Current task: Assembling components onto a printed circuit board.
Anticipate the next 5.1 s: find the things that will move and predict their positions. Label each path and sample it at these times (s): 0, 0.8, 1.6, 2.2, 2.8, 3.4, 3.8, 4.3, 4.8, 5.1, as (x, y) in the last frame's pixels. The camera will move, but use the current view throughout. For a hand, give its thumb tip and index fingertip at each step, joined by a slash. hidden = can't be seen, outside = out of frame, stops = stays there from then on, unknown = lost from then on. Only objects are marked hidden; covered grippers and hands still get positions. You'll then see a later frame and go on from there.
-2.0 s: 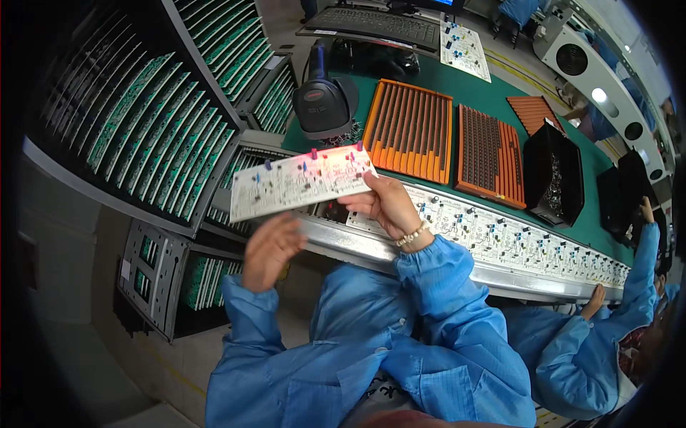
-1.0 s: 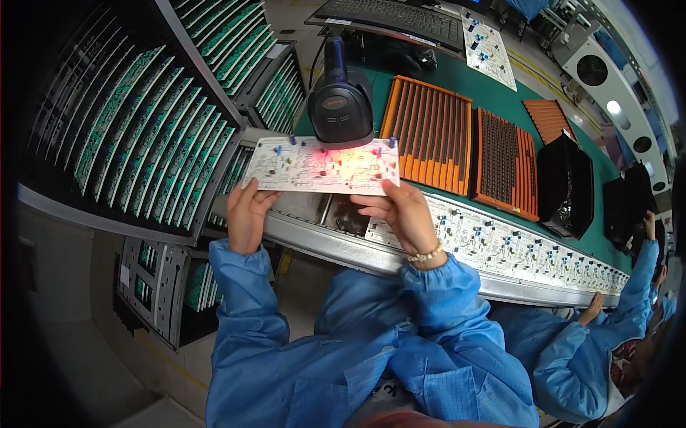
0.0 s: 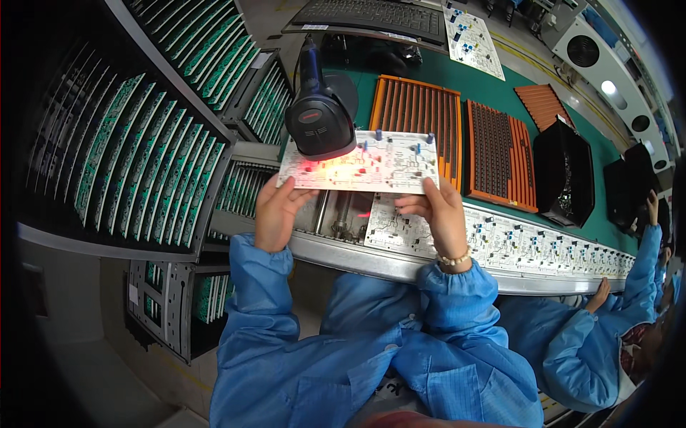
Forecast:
white printed circuit board: (359, 162) (376, 164) (299, 204) (304, 205) (325, 209) stops
small black chip: hidden hidden hidden hidden hidden hidden hidden hidden (497, 197) (455, 221)
left hand: (288, 177)/(297, 164) (305, 180)/(314, 165) (243, 196)/(236, 189) (251, 195)/(243, 190) (297, 194)/(295, 180) (353, 175)/(361, 159) (358, 174)/(360, 169) (337, 223)/(338, 216) (336, 230)/(336, 223) (337, 229)/(337, 222)
right hand: (425, 177)/(410, 176) (446, 183)/(436, 174) (340, 238)/(354, 224) (343, 240)/(363, 212) (408, 278)/(413, 245) (510, 192)/(510, 182) (505, 186)/(504, 178) (508, 184)/(508, 177) (503, 201)/(502, 191) (461, 226)/(459, 213)

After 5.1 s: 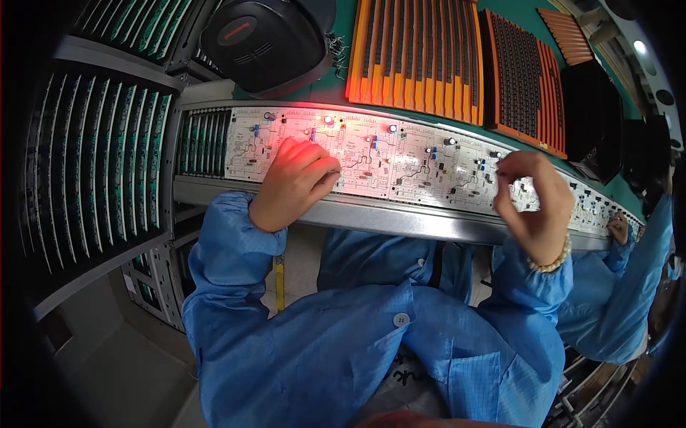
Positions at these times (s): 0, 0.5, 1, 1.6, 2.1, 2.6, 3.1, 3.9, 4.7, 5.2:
small black chip: (498, 174) (434, 186) (409, 170) (392, 162) hidden hidden hidden hidden hidden hidden
small black chip: hidden hidden hidden hidden hidden hidden hidden hidden (470, 149) (364, 166)
left hand: (334, 177)/(333, 168) (338, 181)/(338, 172) (336, 195)/(342, 176) (340, 204)/(352, 176) (345, 203)/(345, 192) (343, 174)/(352, 159) (351, 97)/(358, 72) (354, 97)/(358, 87) (302, 177)/(301, 168) (305, 178)/(308, 166)
right hand: (504, 181)/(507, 166) (441, 197)/(443, 184) (414, 184)/(416, 168) (394, 168)/(400, 155) (383, 174)/(389, 172) (404, 194)/(406, 173) (540, 123)/(540, 109) (542, 124)/(540, 116) (479, 153)/(480, 141) (371, 175)/(371, 164)

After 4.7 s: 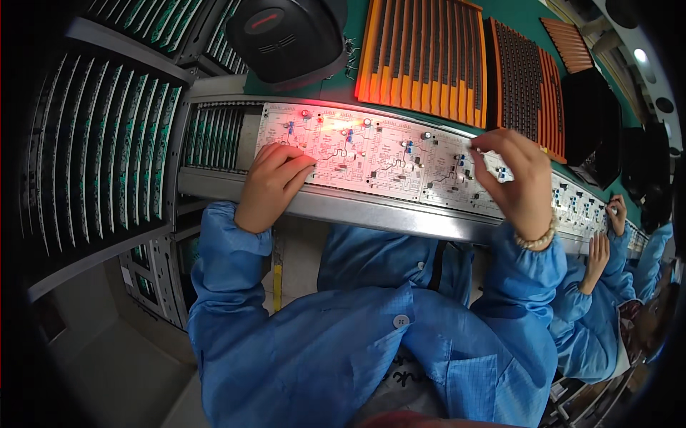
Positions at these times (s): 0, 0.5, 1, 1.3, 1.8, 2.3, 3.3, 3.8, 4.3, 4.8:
small black chip: (473, 149) (371, 162) (365, 151) hidden hidden hidden hidden hidden hidden hidden
small black chip: hidden hidden hidden hidden hidden hidden hidden (545, 121) (454, 152) (331, 145)
left hand: (308, 172)/(308, 163) (311, 173)/(315, 161) (313, 193)/(321, 165) (316, 195)/(322, 166) (320, 185)/(327, 164) (359, 95)/(374, 68) (317, 137)/(318, 126) (280, 162)/(280, 155) (279, 173)/(284, 157) (286, 185)/(290, 154)
right hand: (482, 153)/(483, 141) (377, 171)/(377, 160) (365, 160)/(371, 146) (368, 159)/(375, 148) (370, 171)/(371, 161) (470, 169)/(478, 137) (541, 120)/(539, 113) (550, 124)/(549, 115) (465, 158)/(461, 141) (330, 153)/(337, 141)

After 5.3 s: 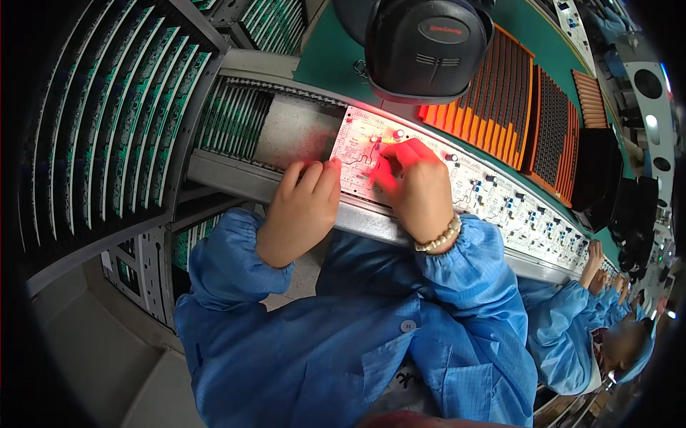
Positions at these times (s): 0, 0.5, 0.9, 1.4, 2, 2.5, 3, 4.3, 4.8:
bunch of small metal-legged components: hidden hidden hidden hidden hidden (583, 172) (602, 187) (486, 242) (476, 261)
left hand: (327, 194)/(334, 164) (329, 195)/(336, 166) (333, 196)/(337, 174) (361, 187)/(382, 160) (336, 159)/(361, 134) (402, 182)/(415, 173) (463, 201)/(473, 195) (478, 238)/(482, 238) (473, 262)/(474, 265)
right hand: (381, 167)/(388, 156) (381, 171)/(392, 159) (383, 188)/(386, 174) (594, 194)/(601, 185) (573, 177)/(570, 171) (582, 175)/(583, 171) (599, 190)/(602, 185) (494, 249)/(498, 239) (486, 272)/(493, 262)

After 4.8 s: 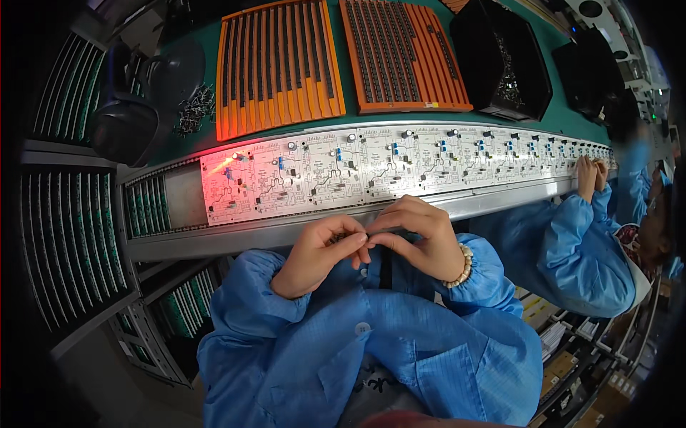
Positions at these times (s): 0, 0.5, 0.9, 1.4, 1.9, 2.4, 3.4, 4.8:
bunch of small metal-legged components: (359, 234) (338, 232) (322, 230) (301, 227) hidden hidden (268, 230) hidden
left hand: (360, 236)/(367, 239) (335, 217)/(355, 219) (310, 211)/(334, 203) (302, 206)/(325, 200) (296, 204)/(310, 200) (266, 211)/(286, 204) (245, 202)/(282, 191) (243, 234)/(257, 228)
right hand: (377, 241)/(375, 228) (381, 188)/(376, 180) (344, 161)/(331, 157) (350, 162)/(334, 158) (319, 200)/(306, 197) (291, 167)/(281, 167) (286, 215)/(264, 213) (248, 170)/(234, 177)

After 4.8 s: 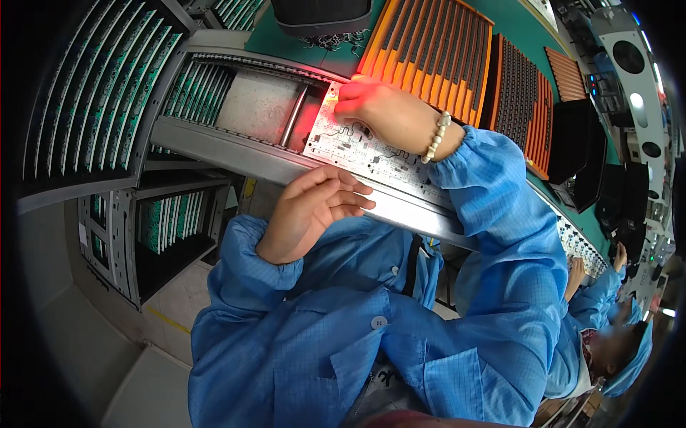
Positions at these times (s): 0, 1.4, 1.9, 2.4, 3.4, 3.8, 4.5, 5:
white printed circuit board: hidden hidden hidden hidden (181, 227) (237, 257) (255, 209) (248, 69)
left hand: (331, 180)/(351, 181) (305, 141)/(323, 126) (179, 162)/(179, 153) (190, 218)/(189, 216) (184, 230)/(191, 223) (235, 267)/(236, 274) (251, 253)/(279, 258) (160, 117)/(171, 98)
right hand: (359, 120)/(340, 117) (611, 162)/(616, 163) (577, 172)/(581, 169) (521, 227)/(521, 221) (516, 229)/(517, 222) (436, 229)/(435, 221) (349, 180)/(325, 161) (326, 69)/(319, 59)

